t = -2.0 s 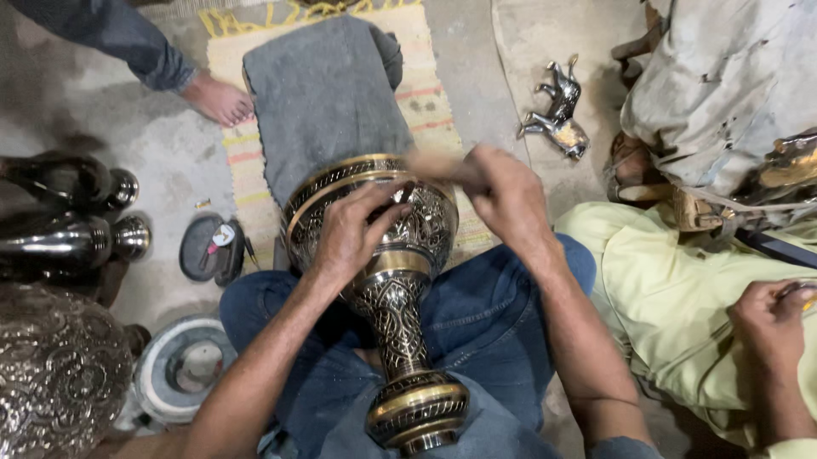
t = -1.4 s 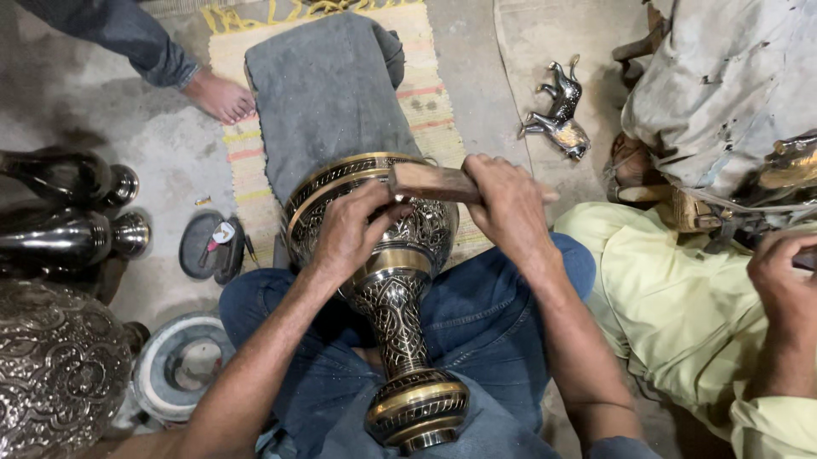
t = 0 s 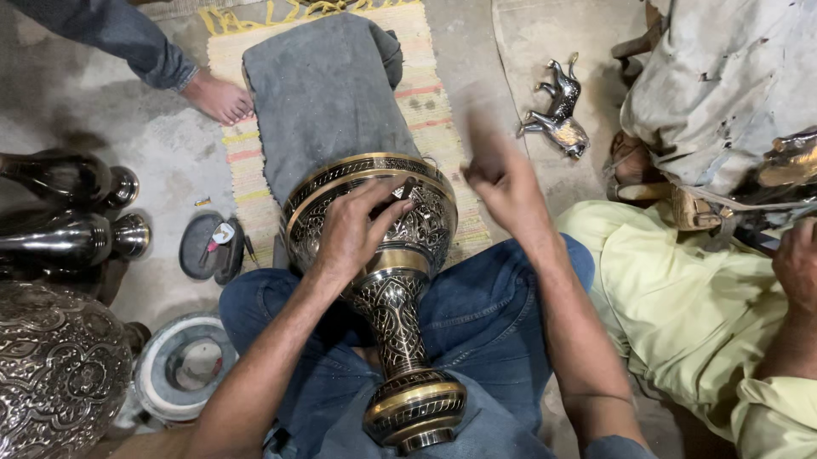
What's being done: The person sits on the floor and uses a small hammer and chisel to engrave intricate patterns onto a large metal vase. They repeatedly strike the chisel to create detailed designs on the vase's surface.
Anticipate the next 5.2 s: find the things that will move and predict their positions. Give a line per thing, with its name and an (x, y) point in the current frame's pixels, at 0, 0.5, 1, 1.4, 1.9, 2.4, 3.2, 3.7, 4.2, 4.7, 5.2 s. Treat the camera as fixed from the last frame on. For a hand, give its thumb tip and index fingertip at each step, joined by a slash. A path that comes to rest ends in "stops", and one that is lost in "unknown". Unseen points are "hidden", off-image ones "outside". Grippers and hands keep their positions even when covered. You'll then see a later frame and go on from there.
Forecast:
wooden striking stick: (486, 138) (451, 186) (481, 158) (460, 187) (469, 178) (458, 183) (461, 190) (466, 178) (461, 182) (460, 198) (462, 178)
small metal chisel: (397, 193) (398, 204) (401, 207) (397, 210) (402, 206) (399, 207) (398, 209) (401, 206) (401, 210) (395, 218) (399, 210)
left hand: (409, 209)/(404, 181) (406, 221)/(400, 197) (407, 225)/(401, 197) (404, 229)/(402, 208) (406, 227)/(401, 199) (405, 229)/(401, 202) (404, 228)/(403, 204) (401, 227)/(401, 201) (403, 232)/(402, 208) (404, 231)/(400, 209) (402, 229)/(402, 199)
right hand: (467, 176)/(474, 157) (461, 201)/(465, 179) (461, 186)/(474, 173) (475, 200)/(475, 175) (469, 201)/(476, 165) (468, 205)/(471, 177) (475, 206)/(476, 179) (467, 197)/(477, 170) (467, 205)/(468, 183) (467, 209)/(464, 187) (463, 198)/(475, 176)

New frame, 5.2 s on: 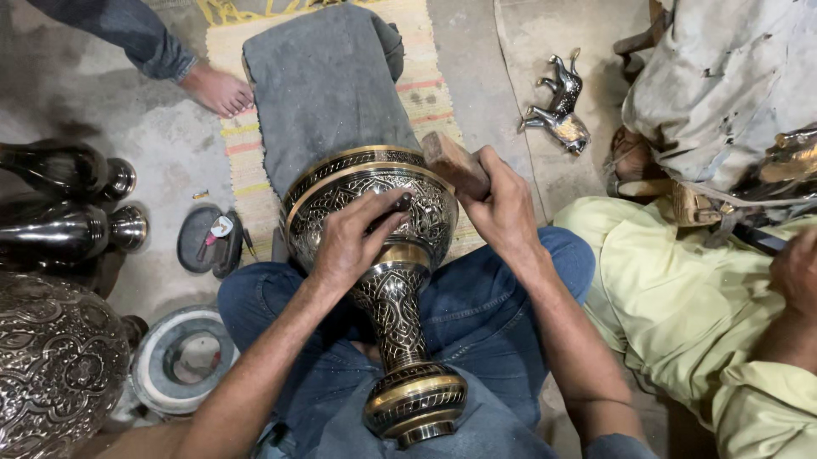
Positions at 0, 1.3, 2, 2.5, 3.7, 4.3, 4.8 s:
wooden striking stick: (465, 171) (462, 193) (458, 192) (463, 190) (462, 168) (459, 186) (465, 180)
left hand: (404, 222)/(404, 191) (403, 223)/(403, 208) (402, 222)/(403, 196) (404, 224)/(403, 205) stops
right hand: (466, 191)/(478, 169) (473, 204)/(468, 176) (471, 205)/(471, 178) (479, 203)/(472, 174) (466, 198)/(471, 172) (474, 198)/(473, 175) (465, 197)/(479, 176)

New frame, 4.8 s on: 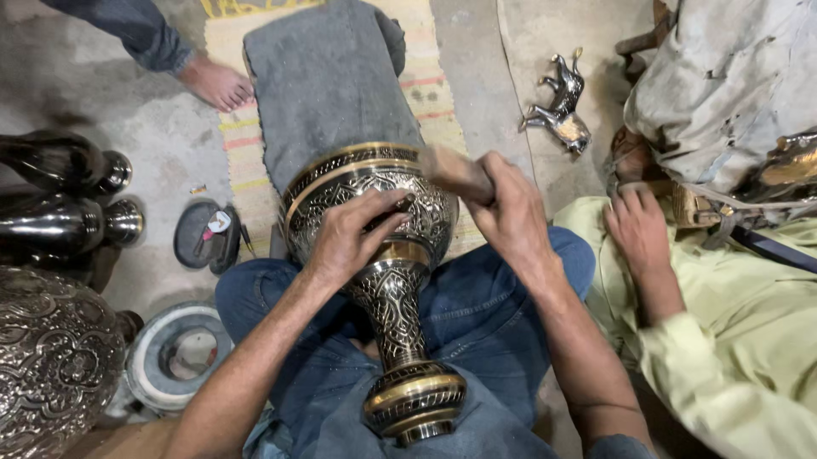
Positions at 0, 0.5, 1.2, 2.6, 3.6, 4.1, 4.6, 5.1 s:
wooden striking stick: (467, 179) (459, 177) (503, 152) (456, 186) (452, 182) (454, 183) (451, 186) (455, 180)
small metal chisel: (402, 203) (403, 200) (399, 204) (400, 204) (389, 200) (384, 210) (384, 211) (389, 204)
right hand: (467, 196)/(482, 175) (472, 201)/(464, 177) (469, 170)/(487, 166) (469, 211)/(462, 188) (465, 200)/(465, 178) (469, 189)/(463, 169) (466, 194)/(460, 171) (471, 192)/(466, 163)

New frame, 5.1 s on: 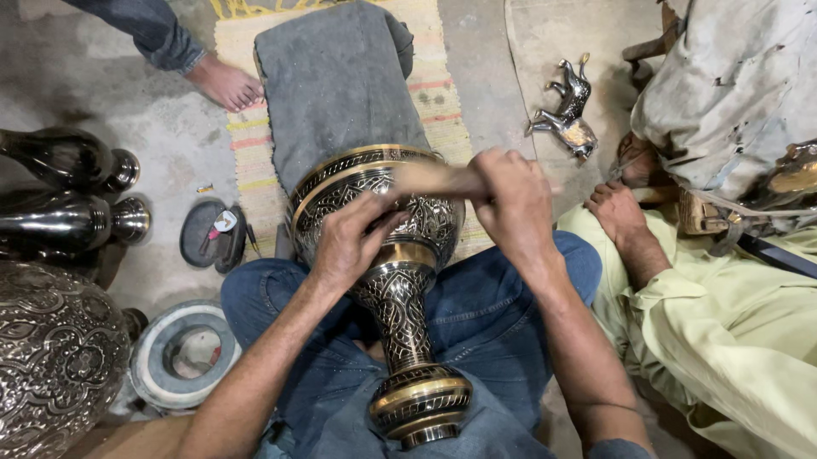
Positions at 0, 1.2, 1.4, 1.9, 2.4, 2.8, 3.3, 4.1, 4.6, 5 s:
wooden striking stick: (465, 182) (460, 180) (457, 182) (454, 178) (449, 171) (435, 172) (457, 182) (450, 180) (442, 177) (457, 182)
small metal chisel: (398, 205) (404, 203) (403, 203) (362, 219) (359, 244) (365, 226) (361, 247) (362, 239) (365, 229) (362, 245)
left hand: (402, 221)/(401, 197) (398, 223)/(402, 197) (396, 227)/(401, 199) (377, 227)/(364, 209) (377, 231)/(365, 215) stops
right hand: (480, 195)/(476, 166) (465, 203)/(475, 173) (466, 207)/(473, 178) (452, 179)/(444, 161) (450, 170)/(429, 156) (440, 191)/(437, 162) (466, 176)/(440, 157) (446, 180)/(439, 156) (448, 185)/(444, 162) (455, 173)/(447, 161)

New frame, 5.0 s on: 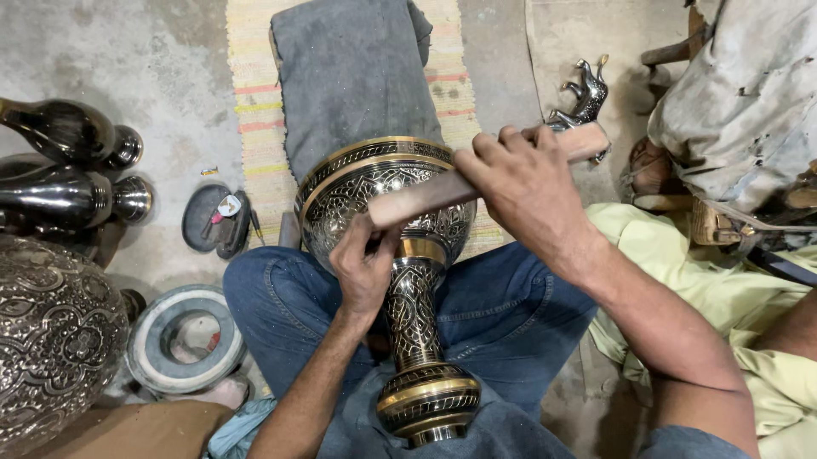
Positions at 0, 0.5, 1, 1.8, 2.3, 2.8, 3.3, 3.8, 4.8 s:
wooden striking stick: (483, 177) (472, 174) (469, 168) (462, 166) (478, 185) (460, 190) (482, 201) (469, 192) (482, 184)
small metal chisel: (377, 237) (378, 226) (383, 213) (384, 210) (376, 235) (384, 221) (375, 206) (364, 189) (393, 209)
left hand: (393, 220)/(382, 212) (393, 221)/(386, 214) (392, 220)/(384, 202) (389, 220)/(385, 204) (385, 219)/(384, 221) (390, 227)/(388, 213) (390, 228)/(394, 205) (380, 206)/(367, 175) (406, 216)/(402, 189)
right hand: (480, 168)/(473, 155) (473, 185)/(466, 152) (462, 180)/(470, 154) (477, 180)/(475, 154) (488, 179)/(468, 156) (473, 204)/(468, 174) (488, 203)/(475, 176) (482, 207)/(482, 183) (492, 194)/(489, 168)

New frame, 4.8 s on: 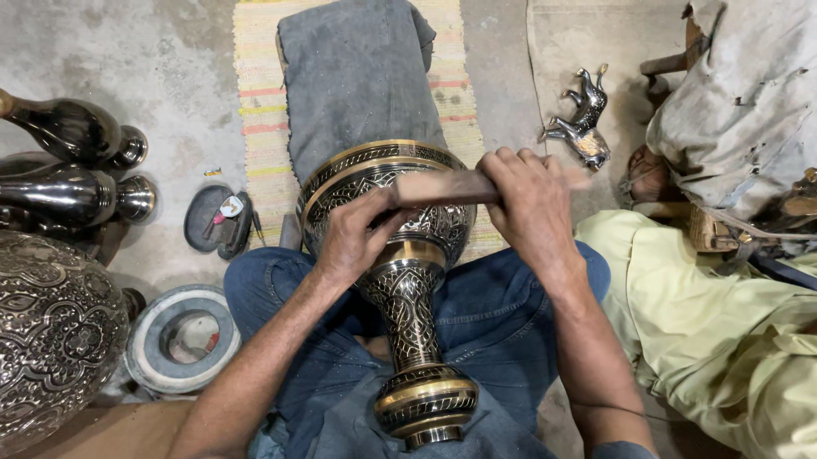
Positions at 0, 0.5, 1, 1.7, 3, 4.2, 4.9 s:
wooden striking stick: (483, 186) (482, 189) (480, 184) (474, 174) (479, 171) (468, 184) (474, 166)
small metal chisel: (394, 210) (393, 210) (401, 202) (407, 194) stops

